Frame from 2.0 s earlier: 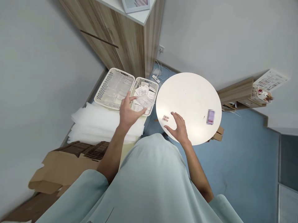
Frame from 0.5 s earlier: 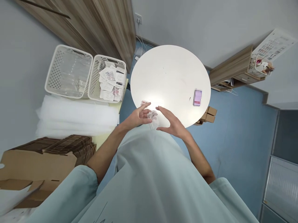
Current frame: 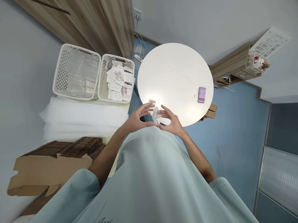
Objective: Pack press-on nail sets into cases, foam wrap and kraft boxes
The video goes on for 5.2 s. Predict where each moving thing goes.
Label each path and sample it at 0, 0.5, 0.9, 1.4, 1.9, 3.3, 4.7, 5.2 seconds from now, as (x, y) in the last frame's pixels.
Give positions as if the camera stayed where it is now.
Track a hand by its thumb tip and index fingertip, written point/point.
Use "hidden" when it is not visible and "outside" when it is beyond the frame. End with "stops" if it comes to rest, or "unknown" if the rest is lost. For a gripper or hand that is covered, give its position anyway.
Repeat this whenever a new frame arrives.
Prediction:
clear plastic hinged case: (156, 116) (147, 122) (142, 119) (143, 113) (144, 109) (151, 108) (153, 116) (148, 118)
pink press-on nail set card: (152, 102) (152, 102) (152, 102) (152, 102) hidden (152, 108) (150, 122) (148, 118)
left hand: (156, 123)/(154, 102) (150, 129)/(153, 115) (142, 124)/(145, 111) (140, 119)/(140, 102) (140, 115)/(137, 97) (144, 115)/(139, 98) (146, 121)/(144, 105) (139, 110)/(143, 104)
right hand: (156, 126)/(160, 104) (149, 132)/(150, 114) (147, 129)/(147, 112) (152, 112)/(153, 112) (150, 103)/(149, 105) (158, 108)/(159, 108) (161, 106)/(160, 106) (154, 122)/(153, 118)

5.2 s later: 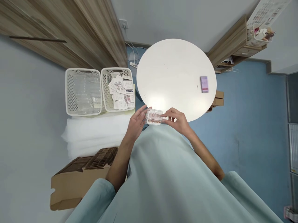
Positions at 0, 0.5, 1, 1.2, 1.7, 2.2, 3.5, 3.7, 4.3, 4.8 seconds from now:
clear plastic hinged case: (155, 116) (154, 114) (157, 111) (157, 109) (156, 106) (155, 105) stops
pink press-on nail set card: (155, 118) (155, 115) (156, 110) (156, 108) (156, 104) (154, 104) (146, 107) (146, 107) hidden hidden
white foam wrap sheet: hidden hidden hidden hidden hidden hidden (101, 128) (101, 129) (137, 101) (170, 96)
left hand: (145, 112)/(147, 105) (148, 114)/(146, 103) (151, 111)/(149, 100) (153, 112)/(148, 101) (153, 108)/(148, 101) (151, 107)/(150, 103) (112, 129)/(111, 128) (111, 131)/(112, 129) (139, 117)/(141, 111) (166, 100)/(162, 98)
right hand: (161, 120)/(160, 117) (159, 124)/(157, 116) (160, 115)/(160, 110) (160, 113)/(160, 110) (158, 108)/(159, 108) (158, 108)/(158, 107) (134, 120)/(133, 118) (131, 121)/(131, 119) (145, 103)/(147, 106) (174, 99)/(174, 104)

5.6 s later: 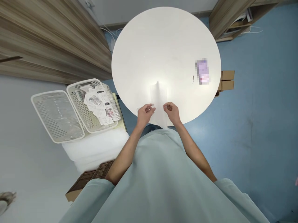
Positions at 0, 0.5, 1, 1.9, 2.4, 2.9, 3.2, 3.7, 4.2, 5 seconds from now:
clear plastic hinged case: (140, 111) (142, 111) (143, 112) (159, 111) hidden hidden hidden hidden hidden hidden
pink press-on nail set card: hidden hidden (144, 112) (160, 111) hidden hidden hidden hidden hidden hidden
white foam wrap sheet: (159, 105) (158, 104) (161, 103) (161, 102) (156, 102) (155, 104) (155, 103) (156, 103) (157, 104) (153, 102)
left hand: (155, 108)/(154, 106) (145, 106)/(144, 103) (144, 117)/(143, 107) (160, 116)/(160, 107) (153, 111)/(153, 111) (153, 112)/(153, 113) (153, 112)/(153, 113) (160, 119)/(161, 111) (156, 118)/(161, 111) (156, 114)/(150, 106)
right hand: (163, 106)/(164, 107) (171, 99)/(171, 100) (172, 99)/(173, 99) (173, 112)/(173, 114) (155, 116)/(155, 118) (161, 112)/(162, 111) (161, 111)/(163, 111) (161, 112)/(163, 112) (164, 111)/(165, 110) (160, 110)/(159, 107)

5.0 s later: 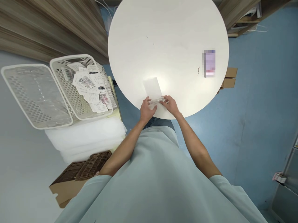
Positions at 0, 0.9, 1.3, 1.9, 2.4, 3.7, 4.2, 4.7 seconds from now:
white foam wrap sheet: (153, 92) (153, 89) (155, 99) (153, 95) (152, 94) (144, 99) stops
left hand: (156, 105)/(149, 96) (155, 98)/(156, 91) (158, 111)/(157, 102) (155, 98)/(152, 96) (154, 98)/(142, 88) (124, 116)/(122, 106) (133, 154)/(127, 148) (113, 181)/(105, 181)
right hand: (161, 102)/(160, 98) (159, 99)/(155, 93) (158, 110)/(156, 103) (156, 95)/(157, 93) (158, 93)/(155, 88) (149, 110)/(151, 106) (152, 130)/(151, 125) (144, 150)/(144, 144)

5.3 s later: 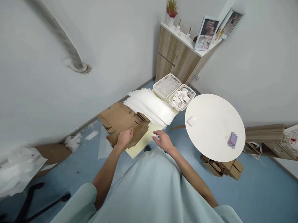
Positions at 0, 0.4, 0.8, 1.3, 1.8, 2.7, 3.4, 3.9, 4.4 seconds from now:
brown kraft folding box: (122, 121) (120, 123) (120, 124) (158, 113) (219, 121) (212, 132) stops
left hand: (132, 131)/(133, 133) (132, 133)/(134, 132) (125, 131)/(128, 129) (153, 130)/(163, 125) (203, 135)/(211, 137) (198, 137)/(202, 136) (197, 135)/(199, 136) (199, 133)/(200, 129) (198, 130)/(196, 129)
right hand: (153, 136)/(151, 133) (138, 137)/(138, 135) (138, 140)/(137, 137) (181, 125)/(177, 124) (229, 140)/(222, 139) (219, 143)/(219, 143) (209, 138)/(215, 132) (206, 142)/(211, 134) (206, 141)/(211, 134)

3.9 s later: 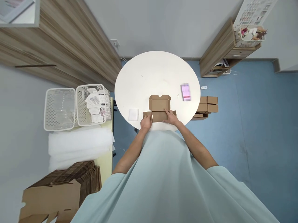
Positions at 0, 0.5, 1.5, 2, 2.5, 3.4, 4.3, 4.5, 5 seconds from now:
white foam wrap sheet: (134, 115) (134, 115) (134, 115) (134, 115) (134, 115) (134, 115) (138, 116) (147, 121) (161, 119)
left hand: (151, 121)/(151, 114) (147, 119)/(146, 119) (151, 120)/(151, 120) (151, 119)/(151, 120) (151, 121)/(152, 121) (151, 120)/(149, 120) (138, 119)/(134, 116) (143, 124)/(142, 120) (157, 119)/(154, 115)
right hand: (163, 122)/(164, 108) (163, 121)/(164, 108) (163, 121)/(165, 108) (175, 118)/(174, 119) (167, 116)/(168, 117) (168, 116)/(170, 117) (170, 116)/(171, 118) (164, 117)/(164, 114) (164, 118)/(165, 118)

